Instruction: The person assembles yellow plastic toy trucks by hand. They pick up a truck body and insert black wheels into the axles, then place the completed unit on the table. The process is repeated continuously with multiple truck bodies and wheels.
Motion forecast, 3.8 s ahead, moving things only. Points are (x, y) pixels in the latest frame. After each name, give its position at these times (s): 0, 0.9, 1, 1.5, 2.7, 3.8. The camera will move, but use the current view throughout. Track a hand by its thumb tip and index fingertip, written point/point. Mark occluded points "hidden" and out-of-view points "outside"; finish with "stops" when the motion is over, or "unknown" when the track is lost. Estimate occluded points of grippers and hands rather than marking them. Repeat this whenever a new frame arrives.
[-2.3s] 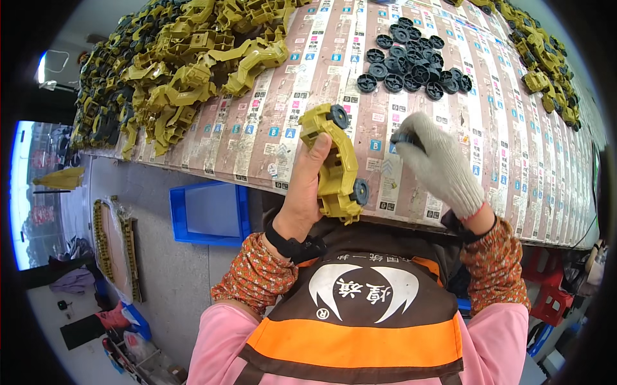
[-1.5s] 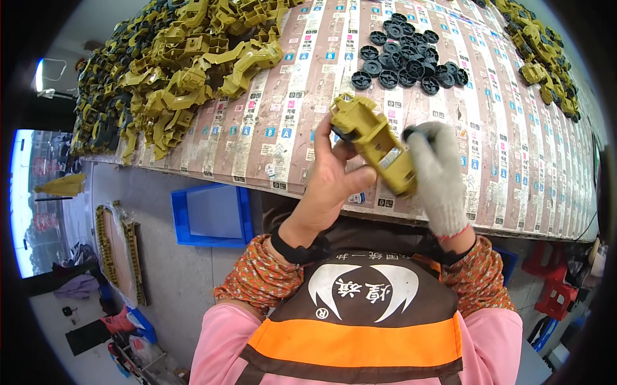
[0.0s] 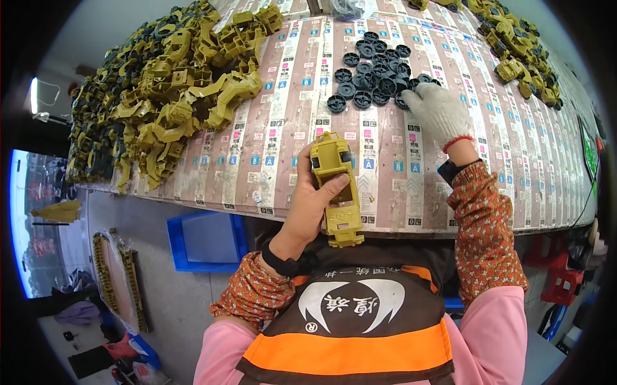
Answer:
yellow toy truck body: (337, 190) (295, 171) (293, 169) (301, 165) (477, 56) (508, 69)
yellow toy truck body: (231, 96) (231, 96) (231, 96) (231, 96) (231, 96) (247, 114)
black plastic wheel: (345, 156) (293, 131) hidden hidden hidden hidden
black plastic wheel: (404, 100) (340, 190) (342, 190) hidden hidden hidden
left hand: (346, 179)/(326, 145) (303, 150)/(274, 132) (302, 151)/(269, 134) (317, 144)/(269, 122) (278, 138)/(273, 120) (241, 107)/(244, 92)
right hand: (405, 95)/(420, 101) (353, 198)/(341, 181) (355, 195)/(342, 178) (357, 192)/(343, 172) (480, 59)/(476, 70) (443, 86)/(441, 77)

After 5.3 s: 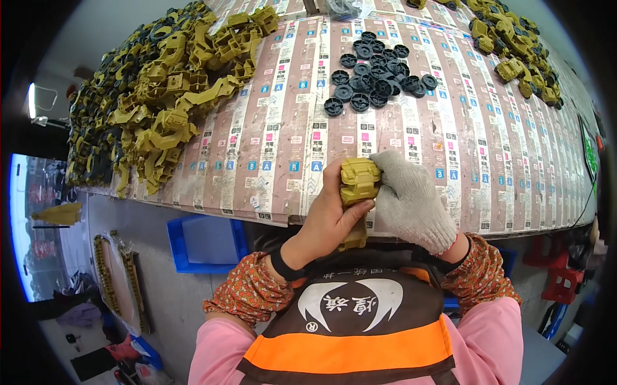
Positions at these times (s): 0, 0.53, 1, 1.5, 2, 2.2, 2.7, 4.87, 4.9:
yellow toy truck body: (358, 197) (332, 194) (318, 187) (316, 182) (331, 185) (343, 197) (338, 209) (343, 195) (343, 195)
black plastic wheel: hidden (344, 153) (319, 138) (314, 136) (339, 139) (350, 153) hidden hidden hidden
black plastic wheel: (418, 90) (421, 89) (397, 141) (350, 204) hidden hidden hidden hidden hidden
black plastic wheel: hidden hidden (416, 90) (416, 90) (416, 90) (416, 90) (416, 90) (363, 159) (363, 158)
left hand: (369, 201)/(347, 158) (332, 166)/(328, 153) (303, 154)/(317, 145) (309, 158)/(301, 143) (352, 194)/(307, 148) (365, 214)/(317, 162) (347, 204)/(336, 148) (356, 187)/(325, 145) (356, 187)/(325, 145)
right hand: (383, 183)/(374, 166) (433, 88)/(428, 78) (404, 151)/(398, 139) (364, 202)/(355, 187) (368, 228)/(357, 195) (365, 231)/(355, 204) (362, 198)/(356, 149) (366, 170)/(362, 148) (366, 170)/(362, 149)

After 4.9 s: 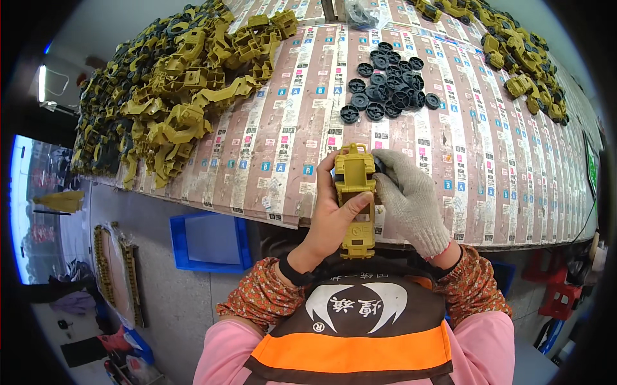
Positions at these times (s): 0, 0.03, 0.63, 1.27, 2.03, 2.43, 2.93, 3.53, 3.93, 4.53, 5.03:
yellow toy truck body: (356, 200) (356, 200) (366, 202) (340, 193) (327, 178) (328, 179) (320, 203) (463, 72) (505, 71) hidden hidden
yellow toy truck body: (224, 93) (224, 93) (224, 93) (224, 93) (224, 93) (224, 93) (224, 93) (224, 93) (224, 93) (262, 92) (323, 179)
black plastic wheel: (378, 166) (378, 166) (388, 184) (350, 159) (325, 141) (327, 143) (313, 160) (446, 50) hidden hidden hidden
black plastic wheel: (432, 101) (432, 101) (432, 101) (431, 101) (366, 209) (367, 204) hidden hidden hidden hidden hidden
left hand: (369, 192)/(341, 150) (369, 193)/(341, 150) (381, 209)/(358, 161) (350, 175)/(332, 147) (326, 155)/(311, 141) (331, 160)/(301, 136) (349, 198)/(263, 176) (309, 149)/(302, 126) (241, 126)/(235, 107) (277, 113)/(257, 106) (334, 178)/(315, 163)
right hand: (379, 177)/(377, 155) (379, 177)/(377, 156) (393, 194)/(385, 175) (433, 102)/(435, 95) (375, 214)/(360, 196) (375, 211)/(364, 193) (369, 241)/(367, 190) (475, 82)/(472, 88) (508, 58)/(507, 58) (406, 123)/(403, 113) (357, 123)/(358, 109)

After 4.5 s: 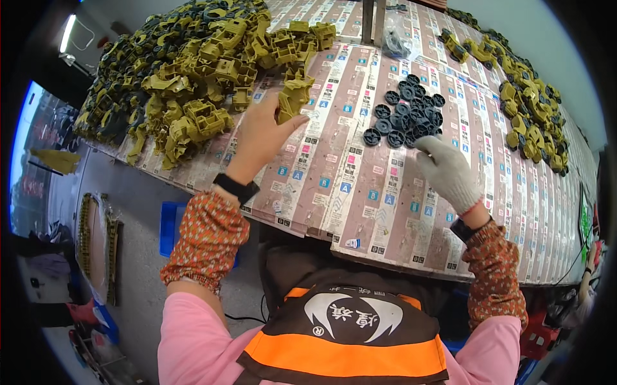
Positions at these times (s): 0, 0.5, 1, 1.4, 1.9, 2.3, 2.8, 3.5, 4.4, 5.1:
yellow toy truck body: (292, 98) (336, 193) (351, 217) (361, 225) (368, 230) (369, 236) (341, 210) (325, 200) (354, 209) (373, 204)
black plastic wheel: (371, 138) (372, 142) (395, 183) (398, 199) (393, 204) (376, 192) (355, 178) (331, 165) hidden hidden
black plastic wheel: hidden hidden (396, 139) (396, 139) (396, 139) (396, 139) (395, 137) (377, 205) hidden hidden
left hand: (303, 122)/(284, 110) (346, 195)/(329, 177) (370, 225)/(351, 181) (380, 207)/(366, 187) (379, 220)/(363, 191) (379, 234)/(365, 198) (348, 192)/(342, 174) (332, 180)/(323, 167) (365, 218)/(333, 179) (330, 183)/(346, 163)
right hand: (421, 154)/(419, 144) (376, 146)/(378, 133) (401, 187)/(401, 176) (399, 203)/(398, 195) (394, 215)/(395, 195) (393, 226)/(395, 216) (400, 135)/(401, 129) (379, 208)/(378, 192) (370, 244)/(364, 228) (408, 215)/(400, 200)

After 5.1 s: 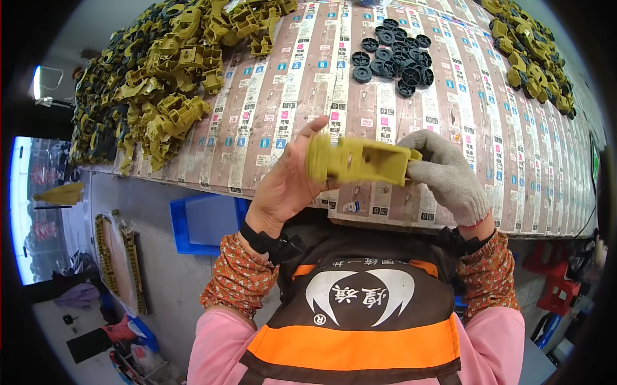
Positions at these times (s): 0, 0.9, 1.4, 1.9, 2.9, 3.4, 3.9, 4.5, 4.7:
yellow toy truck body: (362, 162) (326, 167) (335, 179) (355, 190) (356, 197) (361, 185) (338, 184) (331, 166) (330, 166)
black plastic wheel: (425, 77) (420, 73) (434, 133) (381, 150) (380, 155) (380, 153) (353, 140) (332, 119) (330, 117)
black plastic wheel: hidden hidden hidden (429, 75) (429, 75) (429, 75) (428, 80) (376, 179) (373, 185)
left hand: (307, 147)/(328, 122) (326, 142)/(330, 132) (341, 154)/(336, 138) (371, 176)/(345, 133) (369, 173)/(354, 139) (377, 179)/(352, 128) (347, 157)/(327, 123) (333, 141)/(325, 128) (339, 146)/(310, 119)
right hand: (406, 169)/(396, 153) (421, 93)/(419, 82) (428, 137)/(425, 118) (383, 157)/(379, 137) (393, 174)/(388, 146) (398, 156)/(379, 139) (438, 77)/(435, 68) (381, 180)/(378, 169) (374, 192)/(371, 173)

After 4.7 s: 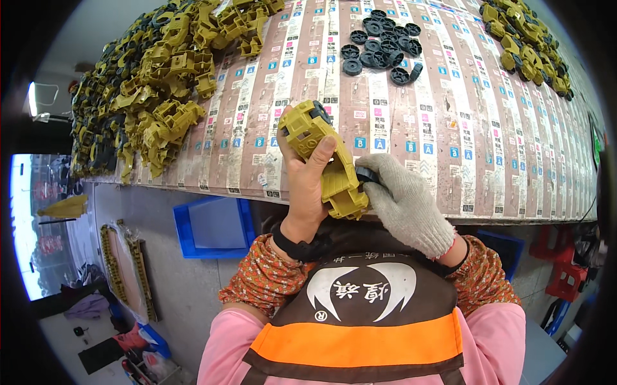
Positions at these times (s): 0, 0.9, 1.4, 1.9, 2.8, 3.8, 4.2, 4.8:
yellow toy truck body: (325, 161) (341, 152) (515, 59) hidden hidden hidden hidden hidden
yellow toy truck body: (175, 120) (175, 120) (175, 120) (172, 126) (288, 156) (335, 180) (354, 189) (367, 191)
black plastic wheel: hidden hidden hidden hidden (412, 67) (420, 108) (379, 147) hidden
left hand: (332, 139)/(303, 115) (366, 152)/(298, 107) (281, 125)/(270, 106) (184, 129)/(165, 110) (258, 121)/(284, 112) (326, 139)/(344, 140) (360, 161)/(352, 139) (381, 189)/(363, 146)
right hand: (371, 184)/(367, 165) (362, 210)/(375, 170) (506, 61)/(500, 48) (481, 74)/(478, 56) (411, 66)/(415, 58) (420, 118)/(414, 98) (389, 148)/(377, 130) (397, 175)/(385, 147)

